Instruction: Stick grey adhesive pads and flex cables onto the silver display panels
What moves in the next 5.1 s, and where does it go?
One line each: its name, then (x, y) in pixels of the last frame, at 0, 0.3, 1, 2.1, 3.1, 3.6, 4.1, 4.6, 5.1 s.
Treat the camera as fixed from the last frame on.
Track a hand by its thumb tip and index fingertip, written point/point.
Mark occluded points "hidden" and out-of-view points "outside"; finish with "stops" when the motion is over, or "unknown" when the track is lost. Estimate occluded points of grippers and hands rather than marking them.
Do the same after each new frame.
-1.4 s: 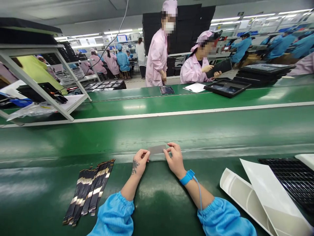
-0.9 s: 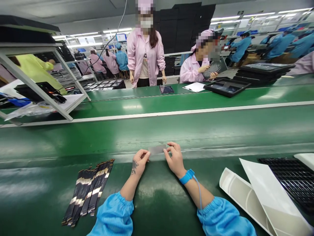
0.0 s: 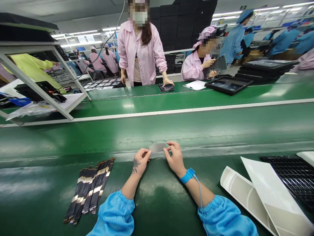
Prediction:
right hand: (166, 149)/(166, 153) (160, 154)/(161, 157) (163, 151)/(163, 154) (165, 149)/(165, 153) stops

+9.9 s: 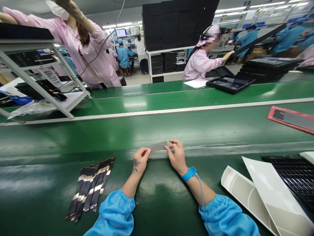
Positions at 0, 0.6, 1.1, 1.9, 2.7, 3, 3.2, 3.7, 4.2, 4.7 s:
grey adhesive pad: (158, 147) (160, 147) (158, 147) (158, 146) (158, 149) (158, 148) (158, 148) (158, 147) (152, 153) (150, 147)
right hand: (166, 146)/(167, 150) (163, 149)/(163, 153) (165, 147)/(166, 151) (166, 145)/(167, 150) (166, 146)/(168, 151) (164, 151)/(168, 152) (164, 151)/(168, 152) (164, 148)/(168, 149) (168, 145)/(168, 149) (154, 160)/(160, 151)

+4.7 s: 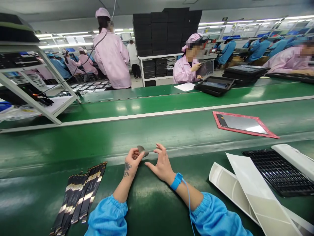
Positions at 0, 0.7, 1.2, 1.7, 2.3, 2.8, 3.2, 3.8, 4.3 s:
grey adhesive pad: (142, 150) (144, 148) (141, 150) (144, 151) (151, 147) (150, 148) (149, 151) (149, 149) (150, 145)
left hand: (144, 152)/(140, 151) (146, 152)/(140, 152) (144, 152)/(140, 151) (147, 152)/(143, 152) (146, 152)/(143, 154) (143, 151)/(141, 155) (142, 152)/(141, 156) (141, 150)/(142, 150) (139, 141)/(139, 144)
right hand: (147, 162)/(152, 153) (148, 154)/(151, 154) (147, 159)/(149, 151) (151, 156)/(146, 151) (155, 147)/(155, 150) (155, 147)/(156, 150) (156, 149)/(158, 153) (155, 153)/(155, 152) (158, 147)/(155, 149)

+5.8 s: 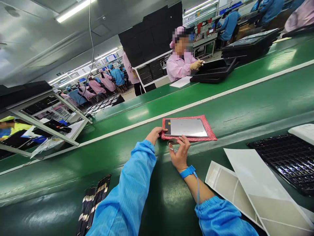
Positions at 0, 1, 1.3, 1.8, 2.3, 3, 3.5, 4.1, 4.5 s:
grey adhesive pad: (172, 142) (161, 208) (177, 228) (166, 234) outside outside outside outside outside
silver display panel on pink bubble wrap: hidden (162, 212) (166, 201) stops
right hand: (171, 144)/(174, 141) (165, 210)/(165, 202) (179, 233)/(186, 235) outside outside outside outside outside outside

